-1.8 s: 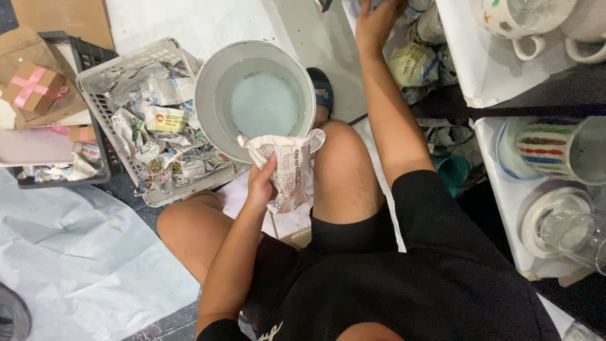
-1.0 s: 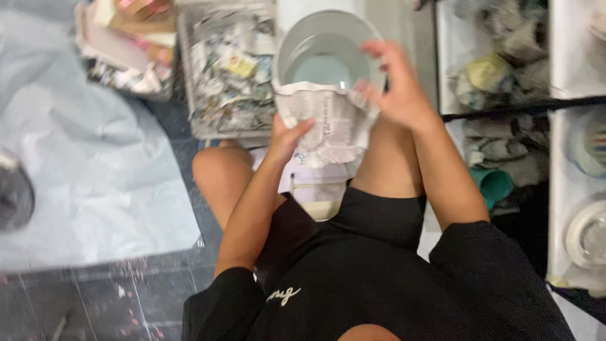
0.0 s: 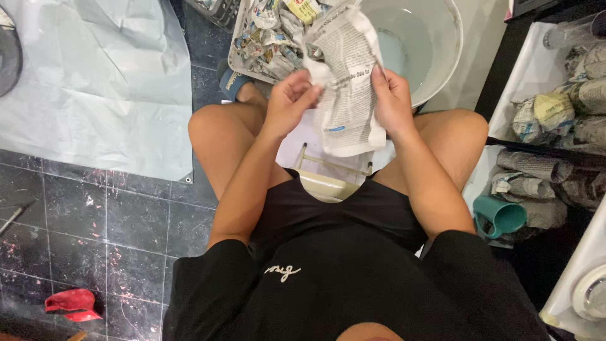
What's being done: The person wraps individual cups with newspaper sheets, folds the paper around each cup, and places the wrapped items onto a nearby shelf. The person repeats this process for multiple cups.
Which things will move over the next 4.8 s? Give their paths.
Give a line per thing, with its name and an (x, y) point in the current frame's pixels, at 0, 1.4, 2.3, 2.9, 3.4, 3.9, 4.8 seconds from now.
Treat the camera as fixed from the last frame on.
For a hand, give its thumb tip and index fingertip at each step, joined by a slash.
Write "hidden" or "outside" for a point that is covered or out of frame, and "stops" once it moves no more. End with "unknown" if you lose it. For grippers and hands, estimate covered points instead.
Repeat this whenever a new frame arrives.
newspaper sheet with blue headline: (346, 81) (293, 55) (342, 95) (339, 105) (331, 69) (338, 79) (335, 82)
left hand: (317, 88)/(313, 70) (275, 66)/(277, 62) (322, 91)/(323, 89) (315, 85)/(312, 78) (306, 78)/(309, 80) (310, 83)/(312, 91) (313, 82)/(312, 76)
right hand: (378, 70)/(363, 77) (356, 82)/(349, 84) (381, 64)/(380, 57) (387, 62)/(380, 66) (369, 73)/(366, 72) (362, 81)/(360, 78) (360, 98)/(358, 69)

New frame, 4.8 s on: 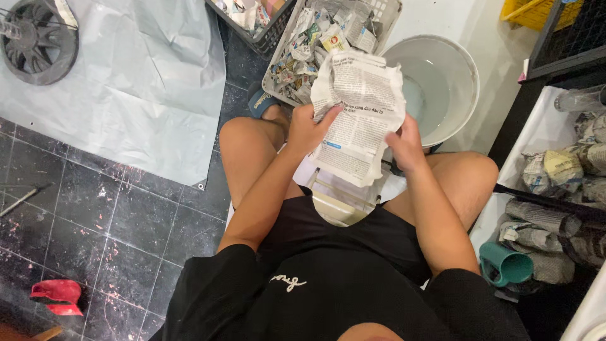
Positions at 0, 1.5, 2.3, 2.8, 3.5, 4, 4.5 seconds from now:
newspaper sheet with blue headline: (358, 114) (361, 120) (348, 150) (364, 137) (360, 148) (358, 132) (357, 120)
left hand: (339, 111)/(338, 106) (323, 96)/(320, 76) (351, 125)/(350, 120) (343, 119)/(341, 114) (359, 137)/(356, 125) (347, 126)/(343, 121) (335, 109)/(333, 107)
right hand: (380, 130)/(380, 107) (390, 111)/(408, 80) (368, 124)/(362, 118) (399, 108)/(391, 109) (377, 123)/(371, 120) (375, 126)/(376, 118) (384, 121)/(384, 113)

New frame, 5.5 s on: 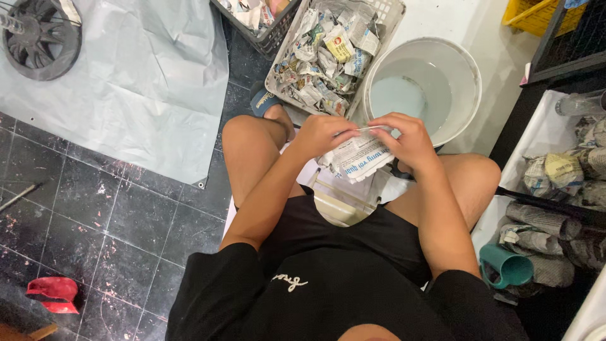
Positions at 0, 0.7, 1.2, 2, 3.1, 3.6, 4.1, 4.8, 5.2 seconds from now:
newspaper sheet with blue headline: (360, 154) (366, 139) (366, 127) (368, 111) (355, 152) (371, 120) (357, 113) (361, 134) (360, 124)
left hand: (356, 137)/(354, 131) (332, 106)/(332, 105) (344, 120)/(347, 111) (336, 109)/(339, 103) (337, 137)/(339, 139) (358, 138)/(359, 107) (354, 122)/(354, 118) (340, 127)/(355, 127) (337, 126)/(353, 126)
right hand: (374, 131)/(371, 124) (394, 114)/(394, 108) (403, 106)/(406, 97) (390, 112)/(388, 107) (356, 148)/(357, 133) (374, 118)/(373, 112) (369, 121)/(368, 113) (378, 120)/(375, 120) (379, 121)/(376, 105)

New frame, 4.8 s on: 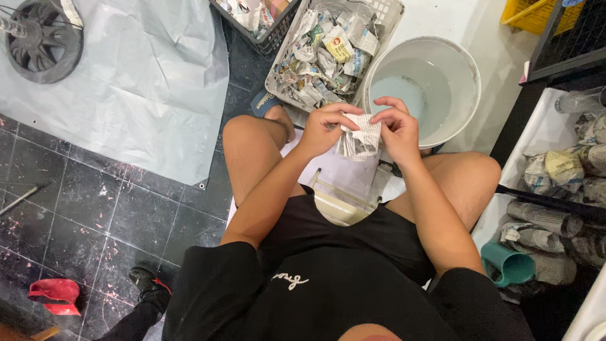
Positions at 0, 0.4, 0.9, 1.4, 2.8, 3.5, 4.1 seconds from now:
newspaper sheet with blue headline: (360, 134) (359, 124) (357, 128) (350, 124) (362, 131) (355, 119) (358, 124)
left hand: (339, 127)/(354, 128) (336, 127)/(352, 127) (346, 118)/(352, 104) (344, 114)/(347, 106) (354, 120)/(358, 114) (340, 123)/(356, 115) (358, 127)/(359, 116)
right hand: (377, 121)/(374, 120) (378, 122)/(375, 106) (364, 129)/(363, 121) (358, 135)/(357, 128) (374, 118)/(372, 113) (365, 130)/(359, 112) (367, 128)/(366, 113)

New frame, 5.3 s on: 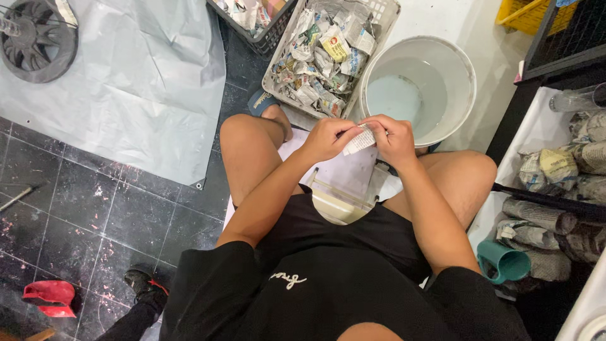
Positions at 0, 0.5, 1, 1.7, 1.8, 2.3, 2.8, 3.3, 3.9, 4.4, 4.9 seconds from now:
newspaper sheet with blue headline: (359, 140) (362, 123) (355, 120) (352, 133) (362, 126) hidden hidden hidden hidden hidden hidden
newspaper wrapping with yellow patch: (548, 169) (548, 169) (548, 169) (548, 169) (548, 169) (548, 169) (548, 169) (548, 169) (562, 178) (576, 180) (533, 144)
left hand: (360, 132)/(352, 135) (357, 131)/(353, 134) (349, 118)/(344, 122) (343, 117)/(342, 127) (345, 120)/(346, 132) (367, 161)/(365, 156) (387, 155)/(394, 154) (468, 193)/(482, 190) (529, 180)/(568, 177) (555, 175)/(591, 171) (518, 153)/(526, 139)
right hand: (370, 121)/(364, 122) (370, 126)/(370, 117) (356, 130)/(359, 128) (361, 135)/(356, 142) (373, 132)/(366, 137) (343, 105)/(349, 86) (437, 141)/(429, 124) (532, 204)/(545, 196) (550, 216)/(557, 211) (553, 211)/(549, 205) (526, 195)/(535, 192)

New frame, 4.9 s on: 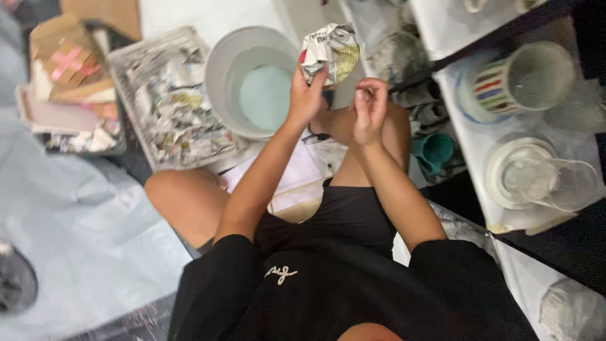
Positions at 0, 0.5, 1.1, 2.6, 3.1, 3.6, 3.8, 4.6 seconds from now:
newspaper wrapping with yellow patch: (329, 53) (223, 145) (210, 165) (238, 168) (268, 152) (295, 154) (299, 168) (288, 178)
small white saucer: hidden hidden hidden (221, 150) (271, 122) outside outside hidden
left hand: (324, 71)/(320, 55) (218, 153)/(215, 139) (195, 171)/(205, 168) (192, 162)/(204, 152) (225, 134)/(231, 125) (259, 129)/(267, 126) (263, 135)/(272, 132) (255, 140)/(271, 137)
right hand: (358, 94)/(362, 86) (233, 152)/(223, 134) (215, 170)/(202, 157) (236, 155)/(222, 145) (284, 122)/(279, 115) outside outside outside

